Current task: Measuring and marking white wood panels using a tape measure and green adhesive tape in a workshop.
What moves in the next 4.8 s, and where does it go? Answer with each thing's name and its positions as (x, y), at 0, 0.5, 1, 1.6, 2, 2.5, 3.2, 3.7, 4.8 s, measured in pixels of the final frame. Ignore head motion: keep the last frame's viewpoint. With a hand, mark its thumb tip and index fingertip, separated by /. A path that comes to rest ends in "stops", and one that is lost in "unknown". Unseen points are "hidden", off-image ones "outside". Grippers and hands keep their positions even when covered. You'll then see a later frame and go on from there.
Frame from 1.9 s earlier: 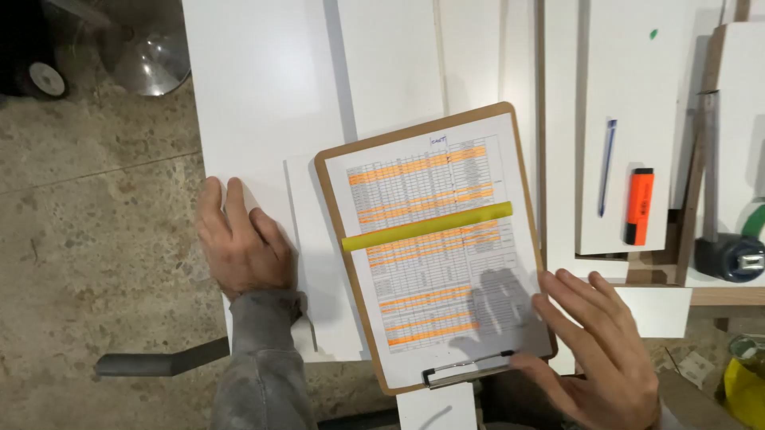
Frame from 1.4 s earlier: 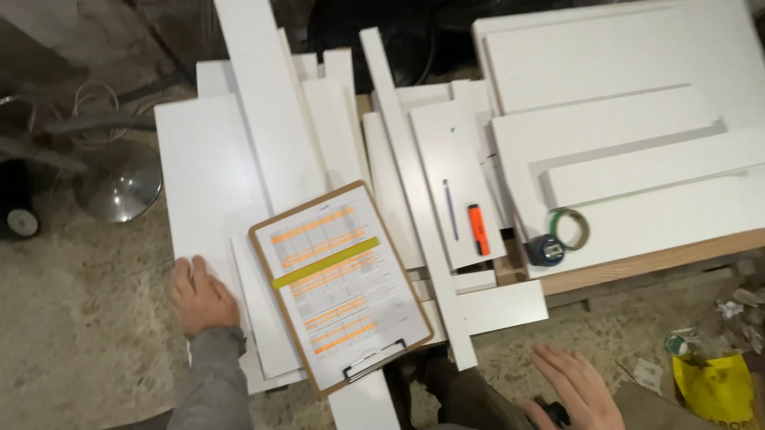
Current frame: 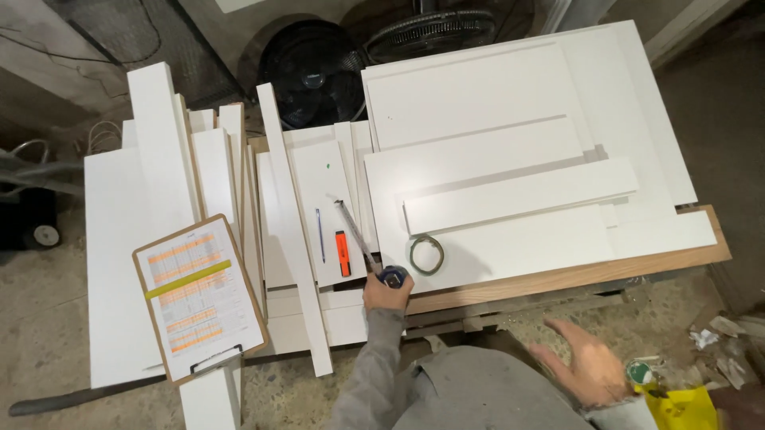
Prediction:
blue tape measure: (392, 278) (546, 265) (513, 212) (588, 195) (687, 185) (684, 178) (693, 175) (710, 184) (526, 136)
stacked pair of white boards: (520, 196) (520, 196) (520, 196) (520, 196) (520, 196) (520, 196) (520, 196) (520, 196) (503, 192)
left hand: (410, 279)/(375, 267) (507, 283)/(489, 270) (415, 230)/(407, 229) (431, 227)/(425, 232) (433, 226)/(422, 229) (435, 238)/(410, 231) (431, 238)/(406, 238) (440, 238)/(415, 231) outside
right hand: (535, 348)/(547, 314) (527, 278)/(527, 258) (502, 232)/(506, 215) (574, 214)/(575, 201) (675, 195)/(682, 191) (674, 186)/(673, 185) (684, 181)/(684, 180) (696, 202)/(692, 173) (511, 215)/(500, 167)

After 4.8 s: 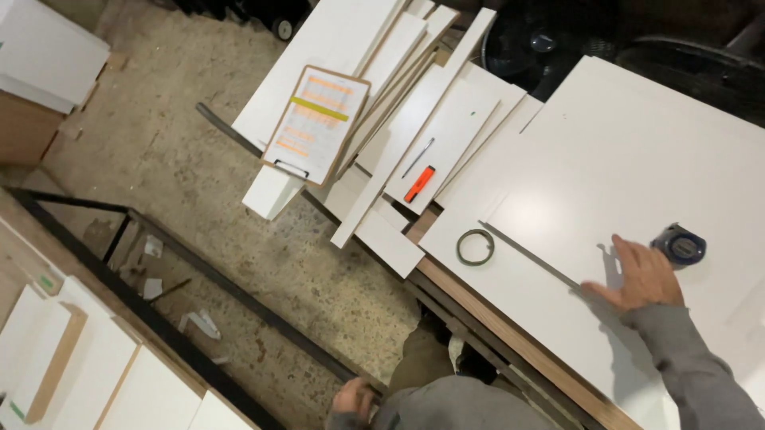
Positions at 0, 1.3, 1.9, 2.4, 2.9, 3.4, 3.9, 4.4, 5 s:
clipboard with highlighted sheet: (314, 124) (314, 124) (314, 124) (324, 126) (303, 122) (284, 125) (287, 125) (312, 128) (301, 120)
stacked pair of white boards: (598, 254) (542, 226) (527, 191) (525, 202) stops
long thick white board: (341, 54) (341, 54) (341, 54) (341, 54) (341, 54) (346, 86) (341, 101) (343, 137) (310, 82)
left hand: (371, 390)/(366, 379) (215, 286)/(230, 290) (260, 304)/(261, 296) (268, 169)/(266, 162) (283, 154)/(284, 155) (246, 144)/(249, 143) (256, 141)/(257, 140) (282, 146)/(278, 144) (269, 135)/(266, 129)
right hand: (587, 284)/(626, 236) (513, 286)/(582, 261) (466, 208)/(510, 184) (334, 150)/(363, 157) (303, 149)/(324, 146) (293, 173)/(330, 153) (309, 205)/(345, 190) (299, 252)/(337, 261) (283, 203)/(310, 200)

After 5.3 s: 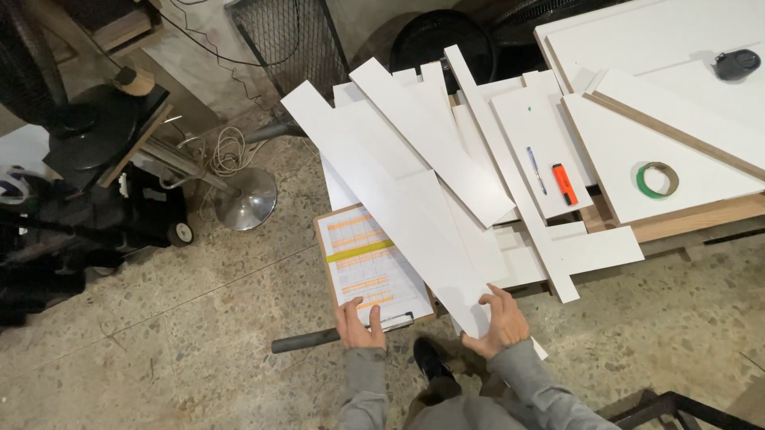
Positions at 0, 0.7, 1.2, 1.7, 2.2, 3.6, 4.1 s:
clipboard with highlighted sheet: (369, 270) (364, 286) stops
long thick white board: (390, 211) (376, 240) stops
white board with chipboard edge: (432, 141) (468, 130) (715, 175) outside outside outside outside
left hand: (374, 306)/(359, 298) (397, 369)/(383, 363) (476, 239)/(417, 215) (652, 178)/(632, 167) (636, 171)/(620, 157) (589, 350)/(570, 341) (613, 375)/(591, 364)
right hand: (468, 332)/(486, 297) (480, 222)/(508, 177) (671, 294)/(713, 224) outside outside (739, 198)/outside (741, 189)/outside

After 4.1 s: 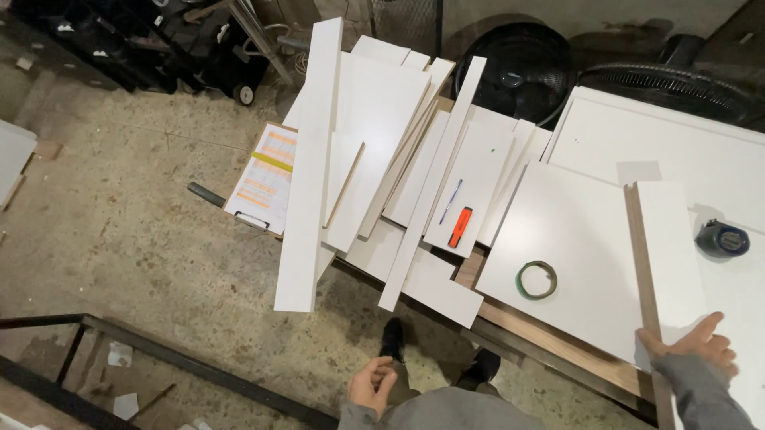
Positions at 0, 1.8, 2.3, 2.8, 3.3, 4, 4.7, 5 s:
white board with chipboard edge: (677, 287) (674, 322) stops
long narrow white strip: (433, 183) outside outside outside outside stops
right hand: (642, 335)/(724, 318) outside outside outside outside outside outside outside

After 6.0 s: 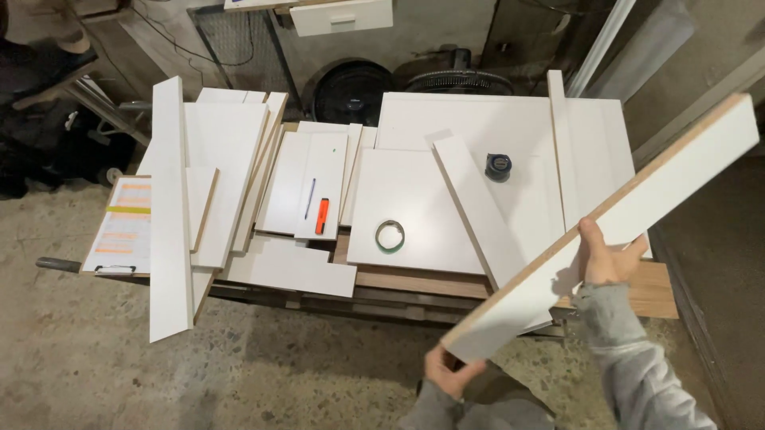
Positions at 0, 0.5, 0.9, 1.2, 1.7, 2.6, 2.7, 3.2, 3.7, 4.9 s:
blue tape measure: (498, 166) (498, 166) (498, 166) (498, 166) (498, 166) (346, 186) (328, 186) (313, 179) stops
white laminated board: (601, 233) (497, 215) (472, 213) (472, 210) (482, 217) (494, 203) stops
left hand: (473, 359)/(456, 329) (356, 393)/(349, 390) (330, 346)/(329, 339) (347, 323)/(345, 312) (360, 277)/(343, 264) (345, 282)/(339, 274) (348, 281)/(343, 273) (357, 276)/(346, 261) (367, 272)/(346, 252) (376, 254)/(350, 231)
right hand: (590, 221)/(615, 213) (475, 213)/(501, 185) (450, 224)/(485, 180) (456, 228)/(486, 183) (469, 197)/(497, 171) (343, 193)/(342, 167) (327, 195)/(326, 170) (432, 282)/(443, 285) (464, 267)/(471, 278) (471, 255)/(478, 265)

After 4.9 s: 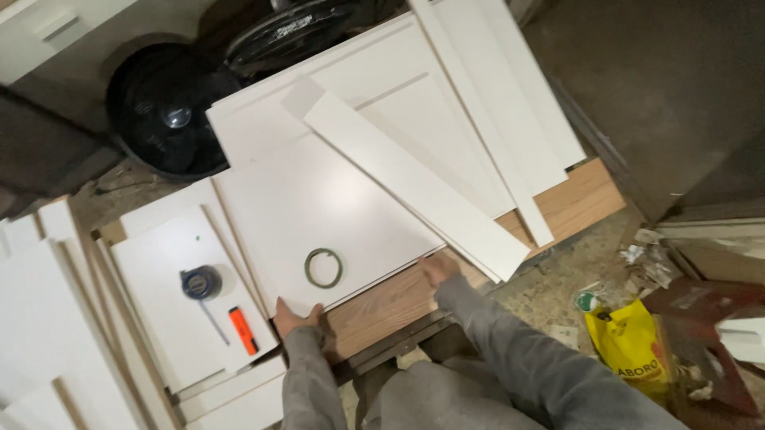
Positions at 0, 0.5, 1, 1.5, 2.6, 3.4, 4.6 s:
white laminated board: (415, 184) (415, 184) (415, 184) (415, 184) hidden hidden (384, 165)
large white panel: (359, 201) (367, 198) (370, 195) (376, 190) (355, 197) stops
narrow white board: (245, 412) (245, 412) (245, 412) (245, 412) (245, 412) (239, 400) (353, 403)
left hand: (323, 307)/(277, 298) (317, 302)/(279, 306) (322, 297)/(291, 305) (319, 295)/(288, 304) (353, 393)/(337, 376) outside (256, 423)/(259, 421)
right hand: (423, 258)/(432, 258) (496, 193)/(506, 180) (478, 197)/(500, 178) (483, 201)/(502, 192) unknown

